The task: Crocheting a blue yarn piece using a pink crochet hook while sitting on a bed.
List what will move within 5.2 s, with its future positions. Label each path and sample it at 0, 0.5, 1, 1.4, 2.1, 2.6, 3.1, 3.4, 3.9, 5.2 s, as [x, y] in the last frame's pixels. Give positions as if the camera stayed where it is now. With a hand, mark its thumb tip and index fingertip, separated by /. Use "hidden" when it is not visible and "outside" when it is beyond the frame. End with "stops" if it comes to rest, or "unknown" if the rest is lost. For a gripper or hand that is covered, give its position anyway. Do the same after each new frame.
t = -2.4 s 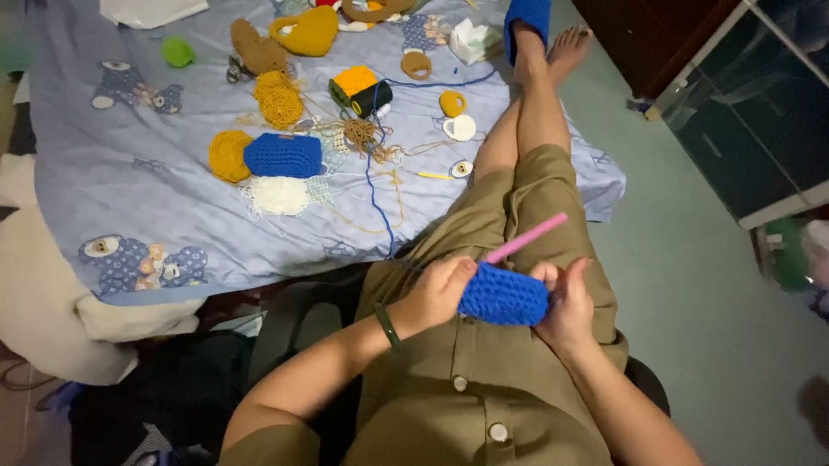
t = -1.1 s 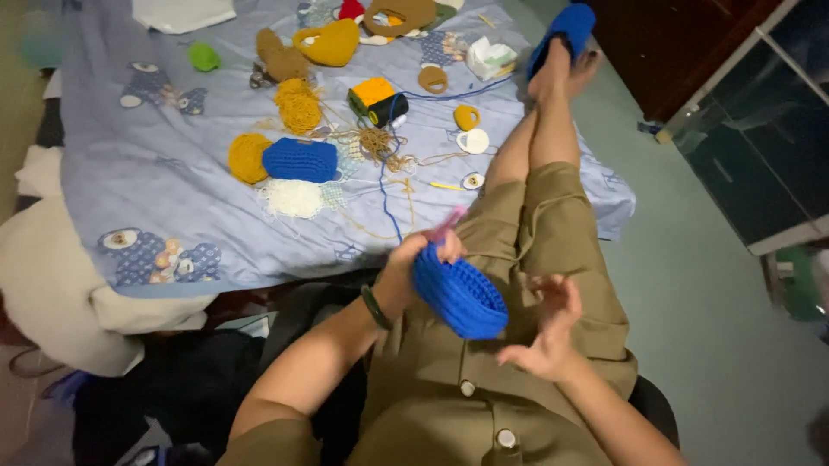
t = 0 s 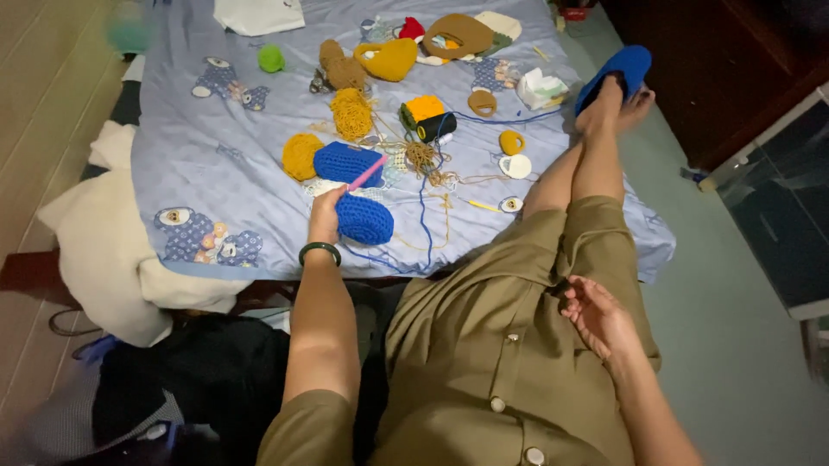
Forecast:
blue crochet bowl-shaped piece: [364, 219] [378, 224] [508, 306] [535, 333] [539, 336] [537, 325] [531, 294] [512, 255] [537, 293] [544, 343]
pink crochet hook: [364, 175] [381, 183] [540, 290] [566, 335] [578, 343] [571, 344] [571, 336] [550, 308] [554, 302] [571, 345]
left hand: [348, 186]/[350, 184] [371, 190]/[371, 206] [527, 290]/[518, 298] [537, 346]/[529, 325] [538, 355]/[530, 320] [537, 351]/[527, 331] [536, 336]/[520, 317] [531, 292]/[509, 305] [542, 307]/[526, 294] [548, 353]/[527, 345]
right hand: [587, 282]/[570, 276] [589, 286]/[575, 281] [548, 332]/[564, 292] [566, 345]/[564, 333] [580, 358]/[574, 336] [577, 360]/[568, 342] [597, 360]/[558, 329] [576, 341]/[548, 304] [563, 324]/[556, 305] [581, 357]/[563, 332]

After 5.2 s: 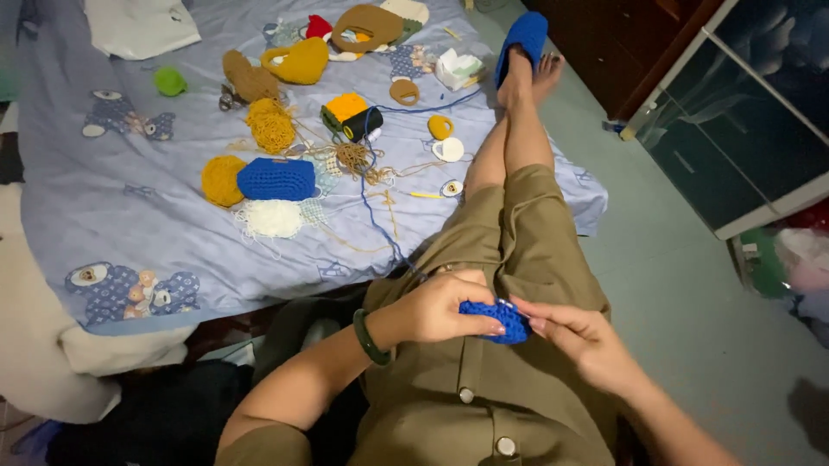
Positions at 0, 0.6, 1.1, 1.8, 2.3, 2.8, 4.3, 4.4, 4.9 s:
blue crochet bowl-shaped piece: [496, 321] [496, 294] [493, 307] [493, 319] [472, 345] [482, 347] [437, 232] [445, 239] [488, 302]
pink crochet hook: [525, 315] [515, 307] [521, 307] [520, 306] [542, 323] [539, 327] [488, 276] [489, 275] [532, 314]
left hand: [501, 331]/[481, 327] [498, 324]/[475, 314] [504, 305]/[511, 275] [493, 321]/[485, 311] [467, 338]/[473, 332] [490, 346]/[483, 327] [468, 278]/[457, 289] [475, 276]/[462, 275] [489, 322]/[485, 322]
right hand: [536, 325]/[516, 305] [529, 323]/[505, 294] [522, 315]/[511, 300] [538, 318]/[530, 307] [549, 328]/[552, 325] [540, 332]/[515, 307] [497, 290]/[480, 283] [494, 289]/[484, 283] [557, 320]/[505, 311]

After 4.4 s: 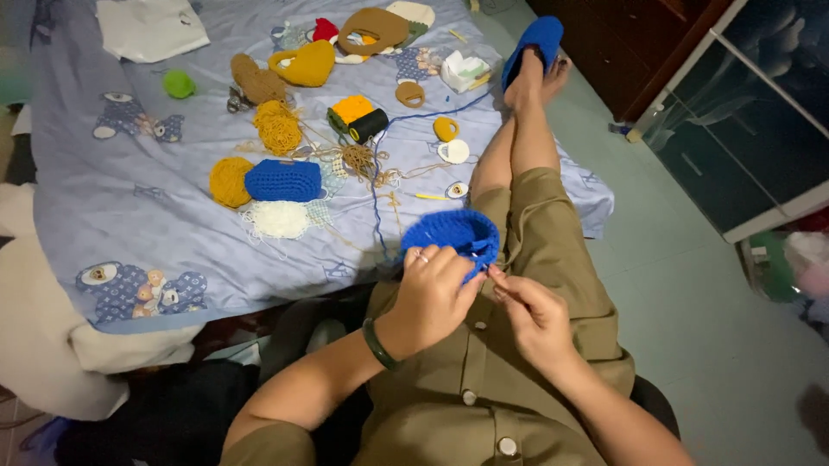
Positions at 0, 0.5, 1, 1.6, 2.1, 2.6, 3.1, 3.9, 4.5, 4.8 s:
blue crochet bowl-shaped piece: [451, 241] [494, 304] [506, 323] [513, 301] [492, 324] [458, 354] [503, 321] [479, 319] [454, 249] [491, 285]
pink crochet hook: [495, 277] [538, 316] [534, 320] [532, 310] [521, 314] [541, 329] [532, 310] [513, 321] [496, 285] [532, 302]
left hand: [481, 278]/[468, 276] [495, 324]/[491, 324] [500, 332]/[494, 331] [510, 309]/[518, 273] [510, 317]/[486, 309] [476, 335]/[464, 328] [510, 339]/[481, 321] [483, 333]/[476, 322] [489, 289]/[476, 282] [494, 309]/[484, 296]
right hand: [500, 291]/[490, 285] [563, 323]/[511, 313] [542, 330]/[522, 312] [535, 319]/[522, 297] [534, 324]/[522, 308] [550, 335]/[544, 327] [536, 317]/[517, 300] [550, 330]/[511, 316] [502, 299]/[491, 290] [539, 305]/[514, 293]

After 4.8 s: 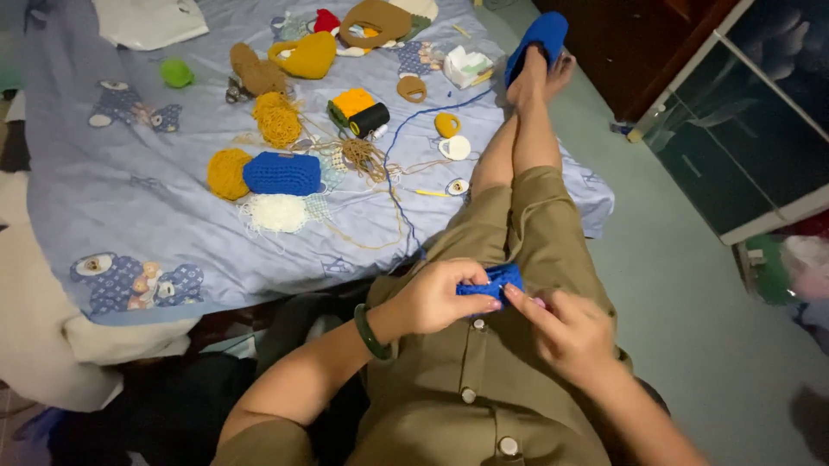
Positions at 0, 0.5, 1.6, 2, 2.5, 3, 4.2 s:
blue crochet bowl-shaped piece: [492, 283] [511, 321] [502, 289] [481, 338] [487, 351] [501, 350] [465, 249]
pink crochet hook: [534, 302] [541, 328] [514, 318] [544, 321] [545, 334] [523, 324] [506, 288]
left hand: [495, 308]/[486, 294] [501, 333]/[501, 327] [517, 321]/[511, 304] [493, 333]/[468, 320] [511, 342]/[476, 331] [498, 347]/[495, 337] [500, 294]/[488, 280]
right hand: [541, 306]/[516, 293] [563, 334]/[524, 316] [519, 330]/[512, 308] [535, 320]/[552, 331] [544, 336]/[523, 313] [530, 334]/[516, 316] [524, 305]/[508, 290]

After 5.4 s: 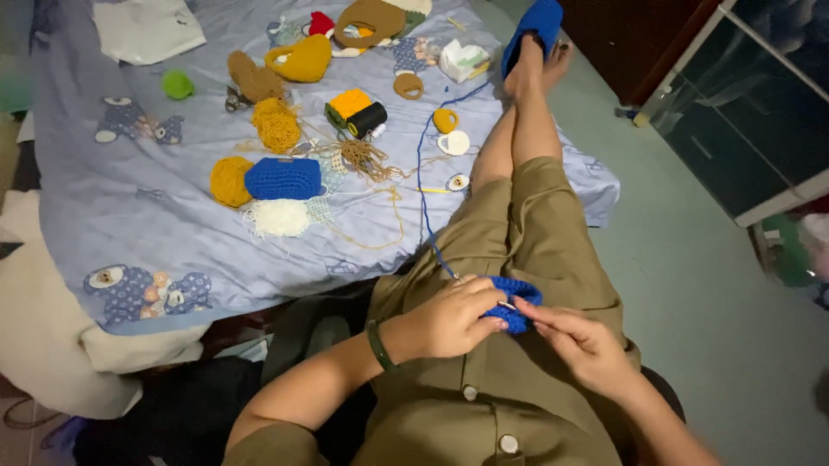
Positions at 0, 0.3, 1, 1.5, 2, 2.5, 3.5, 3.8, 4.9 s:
blue crochet bowl-shaped piece: [510, 303] [514, 300] [489, 331] [496, 355] [509, 355] [497, 290] [442, 259] [437, 267] [406, 189]
pink crochet hook: [531, 318] [534, 312] [543, 313] [558, 342] [519, 275] [487, 221] [416, 173] [410, 169] [364, 151]
left hand: [502, 321]/[496, 318] [507, 312]/[512, 270] [499, 321]/[485, 315] [493, 342]/[484, 343] [504, 331]/[488, 340] [467, 252]/[466, 276] [405, 199]/[409, 233] [393, 203]/[405, 243] [376, 182]/[384, 174]
right hand: [545, 331]/[523, 307] [541, 325]/[525, 301] [547, 315]/[538, 311] [569, 337]/[567, 356] [526, 316]/[508, 318] [564, 254]/[534, 248] [602, 218]/[554, 218] [504, 307]/[486, 271] [562, 224]/[548, 224]

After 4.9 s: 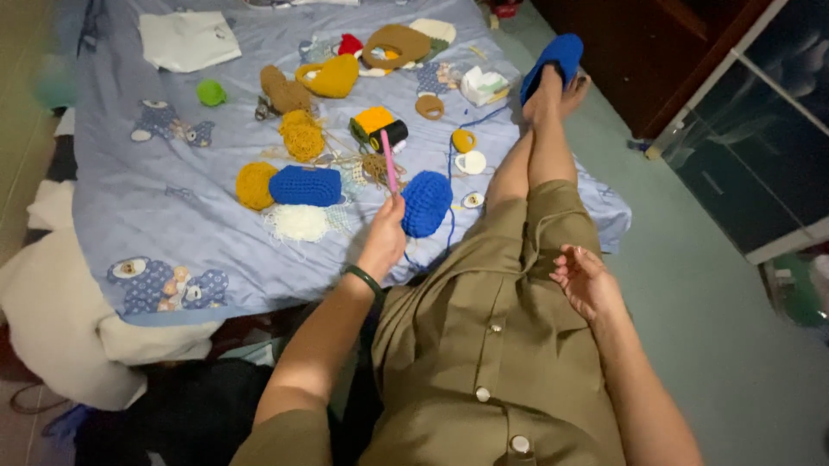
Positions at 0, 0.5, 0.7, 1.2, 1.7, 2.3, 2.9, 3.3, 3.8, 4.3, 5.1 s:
blue crochet bowl-shaped piece: [426, 203] [436, 227] [455, 246] [497, 268] [491, 262] [490, 260] [489, 258] [488, 250] [487, 248] [488, 249] [496, 266]
pink crochet hook: [389, 164] [413, 168] [441, 179] [530, 294] [528, 290] [522, 289] [531, 285] [529, 277] [528, 274] [533, 278] [535, 217]
left hand: [398, 194]/[405, 187] [400, 193]/[416, 198] [429, 208]/[437, 216] [501, 302]/[487, 298] [496, 299]/[484, 294] [494, 297]/[481, 292] [496, 293]/[486, 288] [497, 287]/[484, 282] [493, 279]/[486, 279] [499, 284]/[488, 280] [492, 248]/[477, 263]
right hand: [577, 247]/[563, 246] [575, 248]/[560, 245] [573, 249]/[558, 245] [570, 249]/[556, 247] [573, 251]/[559, 248] [622, 261]/[609, 238] [567, 66]/[579, 66] [585, 68]/[580, 62] [563, 58]/[550, 57] [543, 62]/[537, 59] [545, 381]/[540, 359]

